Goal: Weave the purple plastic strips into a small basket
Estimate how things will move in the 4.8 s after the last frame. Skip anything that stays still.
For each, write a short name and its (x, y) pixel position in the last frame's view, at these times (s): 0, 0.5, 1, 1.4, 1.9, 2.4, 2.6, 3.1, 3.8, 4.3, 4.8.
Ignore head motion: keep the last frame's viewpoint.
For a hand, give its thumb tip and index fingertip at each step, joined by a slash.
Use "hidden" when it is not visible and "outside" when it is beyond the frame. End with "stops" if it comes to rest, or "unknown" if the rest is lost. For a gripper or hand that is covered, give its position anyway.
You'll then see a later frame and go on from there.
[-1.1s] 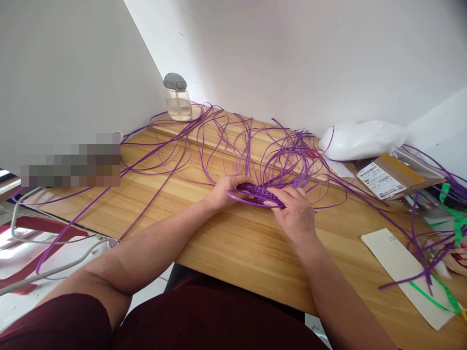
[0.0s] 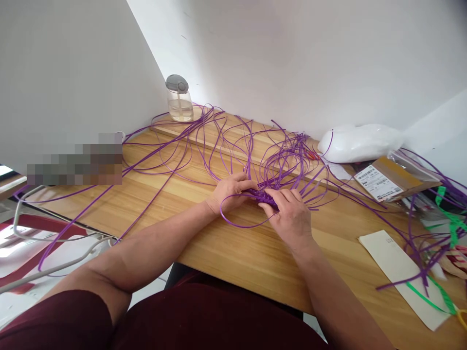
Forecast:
purple woven basket with loose strip ends: (260, 196) (281, 187) (285, 183) (289, 187) (291, 188) (289, 189) (286, 186) (278, 186) (275, 186) stops
left hand: (255, 194)/(258, 191) (250, 179)/(253, 177) (277, 195)/(273, 177) (272, 191)/(277, 177) (276, 195)/(282, 177) (276, 194)/(280, 177) (276, 194)/(276, 177) (272, 191)/(263, 180) (269, 190)/(259, 180) (270, 189)/(258, 180) (274, 195)/(258, 171)
right hand: (262, 202)/(264, 192) (285, 188)/(285, 182) (291, 184)/(291, 179) (300, 182)/(296, 183) (300, 179)/(288, 181) (297, 181)/(290, 182) (297, 182)/(296, 182) (285, 186)/(288, 181) (277, 193)/(281, 178) (280, 191)/(283, 177) (277, 193)/(284, 174)

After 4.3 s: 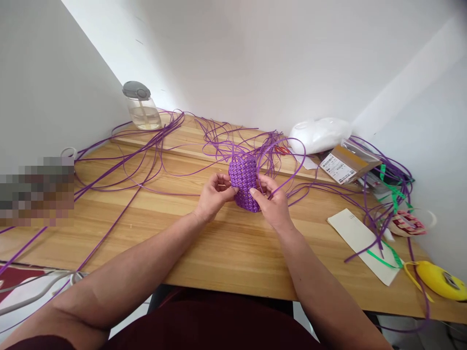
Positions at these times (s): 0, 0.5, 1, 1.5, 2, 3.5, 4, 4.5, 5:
left hand: (240, 188)/(230, 181) (245, 193)/(229, 172) (243, 194)/(231, 175) (244, 197)/(235, 174) (240, 195)/(232, 173) stops
right hand: (251, 189)/(252, 175) (248, 191)/(253, 172) (244, 192)/(253, 184) (246, 190)/(253, 175) (243, 189)/(257, 187) (247, 189)/(256, 179) (250, 188)/(257, 186) (253, 188)/(255, 174) (250, 190)/(252, 179)

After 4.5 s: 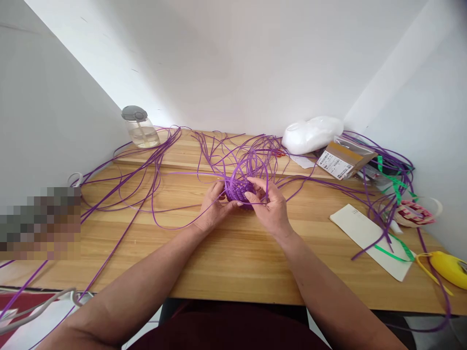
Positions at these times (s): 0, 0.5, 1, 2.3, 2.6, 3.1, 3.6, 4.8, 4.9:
purple woven basket with loose strip ends: (239, 192) (237, 194) (238, 193) (242, 193) (246, 195) (243, 191) (243, 194) (252, 193) (253, 193)
left hand: (240, 201)/(233, 189) (238, 201)/(234, 192) (238, 203)/(235, 190) (241, 202)/(240, 191) (242, 203)/(236, 199) (241, 200)/(232, 195) (241, 200)/(232, 196) (240, 207)/(235, 194) (240, 208)/(235, 194)
right hand: (248, 193)/(248, 180) (245, 196)/(245, 185) (245, 195)/(246, 180) (249, 196)/(249, 176) (253, 193)/(254, 188) (257, 188)/(262, 186) (256, 188)/(262, 186) (272, 174)/(279, 182) (273, 175)/(279, 183)

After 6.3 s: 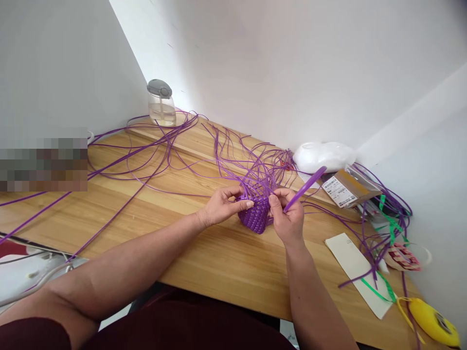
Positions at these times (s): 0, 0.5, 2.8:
purple woven basket with loose strip ends: (255, 212) (253, 213) (245, 218)
left hand: (255, 204)/(253, 201) (248, 191)/(248, 190) (227, 124)/(222, 122)
right hand: (271, 196)/(273, 199) (267, 197)/(269, 200) (257, 201)/(257, 205)

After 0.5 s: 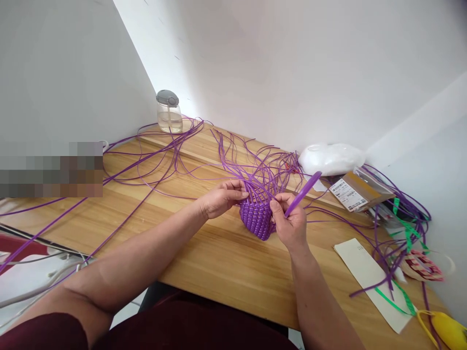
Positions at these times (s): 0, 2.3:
left hand: (252, 195)/(252, 194) (231, 129)/(226, 127)
right hand: (271, 202)/(274, 204) (261, 205)/(262, 209)

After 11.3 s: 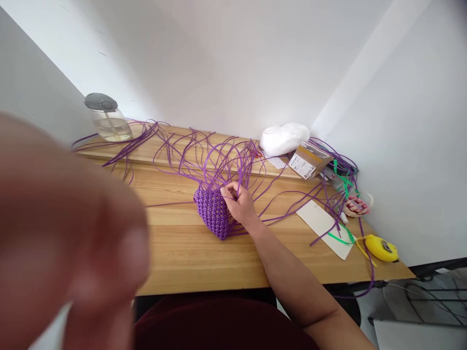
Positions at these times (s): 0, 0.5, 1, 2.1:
purple woven basket with loose strip ends: (213, 210) (213, 210) (211, 211) (195, 186)
right hand: (222, 188)/(225, 195) (222, 189)/(224, 194) (218, 193)/(223, 193) (250, 175)/(245, 188)

